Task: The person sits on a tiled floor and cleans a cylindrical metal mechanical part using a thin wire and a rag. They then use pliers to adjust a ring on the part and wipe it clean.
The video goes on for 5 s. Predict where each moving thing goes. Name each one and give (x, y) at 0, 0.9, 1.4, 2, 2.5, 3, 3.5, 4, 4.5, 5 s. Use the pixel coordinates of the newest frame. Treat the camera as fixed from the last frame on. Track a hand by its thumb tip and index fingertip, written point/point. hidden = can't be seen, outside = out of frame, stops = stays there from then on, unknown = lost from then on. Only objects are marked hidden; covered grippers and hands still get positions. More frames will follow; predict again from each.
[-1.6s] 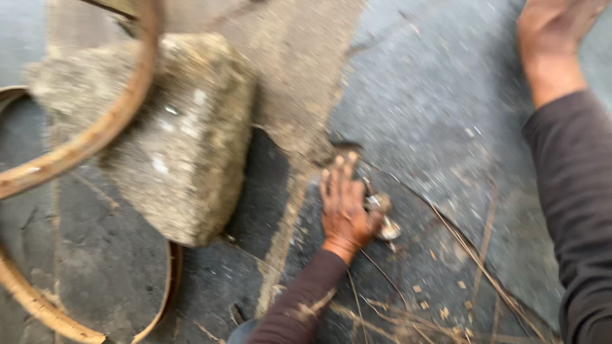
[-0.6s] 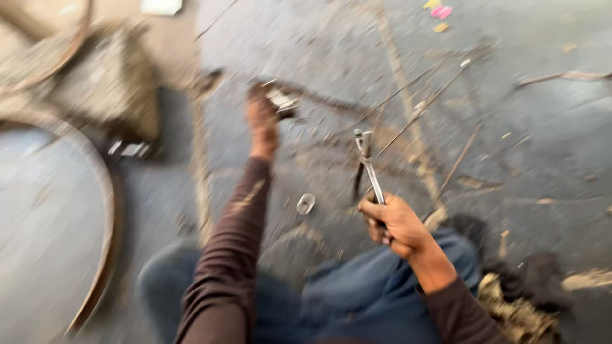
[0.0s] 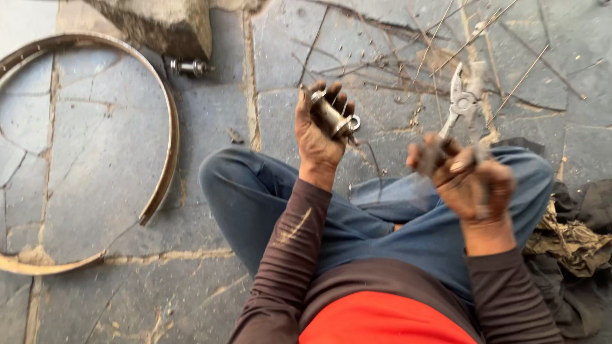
metal bicycle wheel hub: (328, 116) (319, 99) (334, 105) (333, 108) (313, 108) (304, 109) (323, 105) (315, 107) (321, 121) (268, 103)
metal pliers: (461, 119) (368, 166) (366, 145) (362, 138) (349, 141) (345, 135) (364, 120) (359, 134) (370, 147) (416, 123)
thin bent wire: (377, 168) (368, 119) (368, 123) (369, 127) (368, 136) (370, 134) (372, 131) (374, 129) (400, 117) (423, 107)
left hand: (301, 94)/(320, 88) (293, 86)/(304, 80) (315, 88)/(327, 88) (308, 87)/(320, 88) (271, 90)/(290, 98) (269, 89)/(284, 98) (286, 91)/(300, 97) (277, 88)/(295, 96) (296, 90)/(305, 105) (228, 84)/(246, 93)
right hand: (486, 167)/(463, 170) (359, 184)/(349, 181) (361, 175)/(357, 155) (358, 164)/(368, 142) (335, 165)/(337, 155) (345, 154)/(357, 140) (353, 140)/(368, 132) (348, 163)/(345, 153) (384, 175)/(383, 164) (405, 144)/(404, 137)

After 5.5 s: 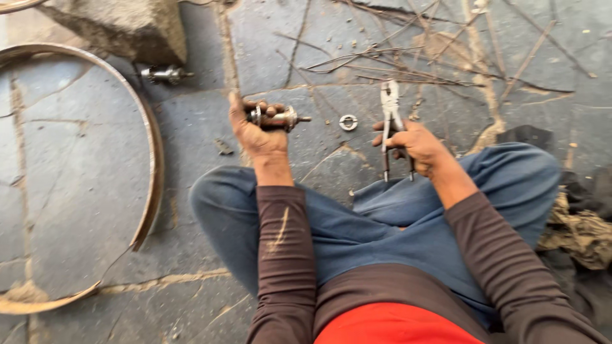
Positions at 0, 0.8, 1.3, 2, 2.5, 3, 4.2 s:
metal bicycle wheel hub: (274, 118) (297, 109) (314, 106) (368, 117) (370, 115) (375, 117) (385, 110)
metal pliers: (392, 119) (401, 100) (380, 148) (385, 149) stops
left hand: (228, 98)/(249, 107) (252, 93)/(276, 96) (263, 100)/(295, 91) (335, 101)/(358, 94) (332, 105)/(350, 93) (350, 112)/(349, 103) (358, 104)/(362, 99)
right hand: (390, 142)/(378, 127) (402, 129)/(390, 104) (389, 146)/(388, 138) (404, 110)/(394, 133) (396, 118)/(390, 119) (412, 116)/(398, 133) (418, 112)/(413, 110)

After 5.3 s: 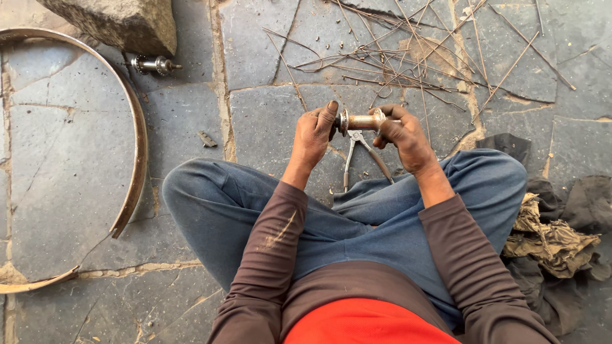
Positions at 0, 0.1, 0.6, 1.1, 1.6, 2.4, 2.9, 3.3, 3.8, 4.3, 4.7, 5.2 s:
metal bicycle wheel hub: (361, 121) (358, 121) (358, 120) (372, 117) (374, 123) (364, 119) (356, 117) (360, 120) (365, 128) (332, 124) (299, 118) (313, 128)
dirty tan rag: (551, 241) (551, 241) (551, 241) (551, 241) (551, 241) (551, 241) (551, 241) (551, 241) (551, 241) (551, 241) (551, 241) outside
left hand: (334, 102)/(333, 130) (330, 101)/(332, 129) (331, 102)/(331, 128) (346, 123)/(343, 120) (349, 129)/(346, 125) (335, 108)/(338, 129) (323, 104)/(329, 125) (326, 105)/(333, 127) (340, 114)/(341, 136) (320, 98)/(324, 96) (284, 99)/(290, 102) (300, 101)/(315, 102)
right hand: (388, 123)/(373, 116) (379, 135)/(374, 111) (390, 120)/(382, 123) (401, 116)/(394, 112) (404, 112)/(395, 125) (378, 132)/(377, 108) (380, 130)/(378, 109) (385, 126)/(383, 121) (394, 124)/(386, 136) (366, 138)/(370, 134) (545, 192)/(568, 195) outside

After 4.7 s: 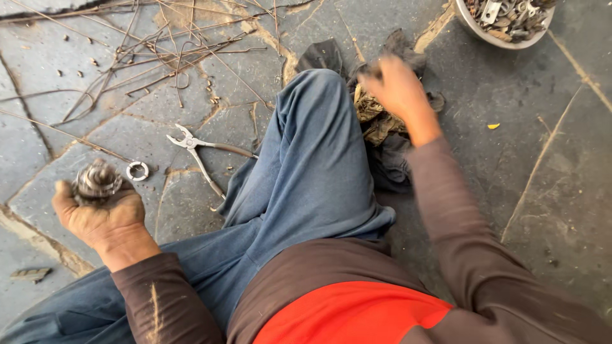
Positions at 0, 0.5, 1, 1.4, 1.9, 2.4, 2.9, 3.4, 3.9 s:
metal bicycle wheel hub: (98, 183) (114, 188) (106, 203) (97, 220) (87, 213) (83, 209) (117, 190) (140, 209) (166, 136)
dirty tan rag: (381, 113) (478, 51) (113, 190) (115, 141) (119, 159) (67, 165) (105, 189) (109, 196) (150, 115)
left hand: (54, 180)/(69, 176) (64, 175)/(86, 163) (50, 200)/(72, 185) (59, 206)/(79, 196) (69, 200)/(89, 185) (34, 212)/(55, 196) (71, 187)/(90, 166) (78, 193)/(82, 172) (180, 156)/(157, 134)
right hand: (358, 84)/(374, 73) (512, 51)/(510, 51) (164, 182)/(160, 162) (141, 123)/(134, 128) (135, 179)/(122, 174) (133, 217)/(98, 186) (133, 188)/(125, 189) (134, 185)/(123, 193) (183, 132)/(163, 124)

